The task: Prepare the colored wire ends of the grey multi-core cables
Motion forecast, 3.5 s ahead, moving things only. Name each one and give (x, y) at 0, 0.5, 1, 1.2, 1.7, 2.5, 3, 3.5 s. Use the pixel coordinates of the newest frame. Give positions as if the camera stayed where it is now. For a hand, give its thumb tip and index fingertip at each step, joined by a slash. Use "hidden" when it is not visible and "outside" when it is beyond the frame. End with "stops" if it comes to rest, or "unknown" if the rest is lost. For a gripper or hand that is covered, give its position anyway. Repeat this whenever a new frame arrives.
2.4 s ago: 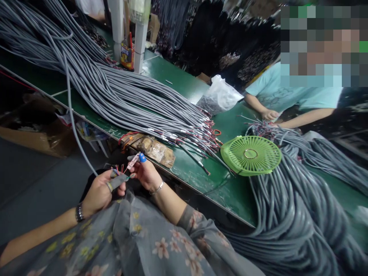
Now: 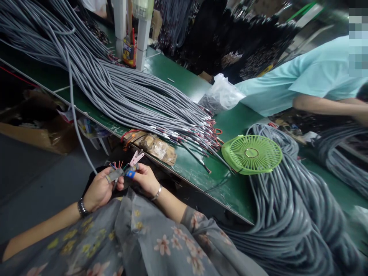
right hand: (125, 174)/(129, 173) (125, 173)/(128, 170) (124, 171)/(127, 170) (130, 167)/(131, 168) (134, 158)/(137, 165) (138, 148)/(132, 157) stops

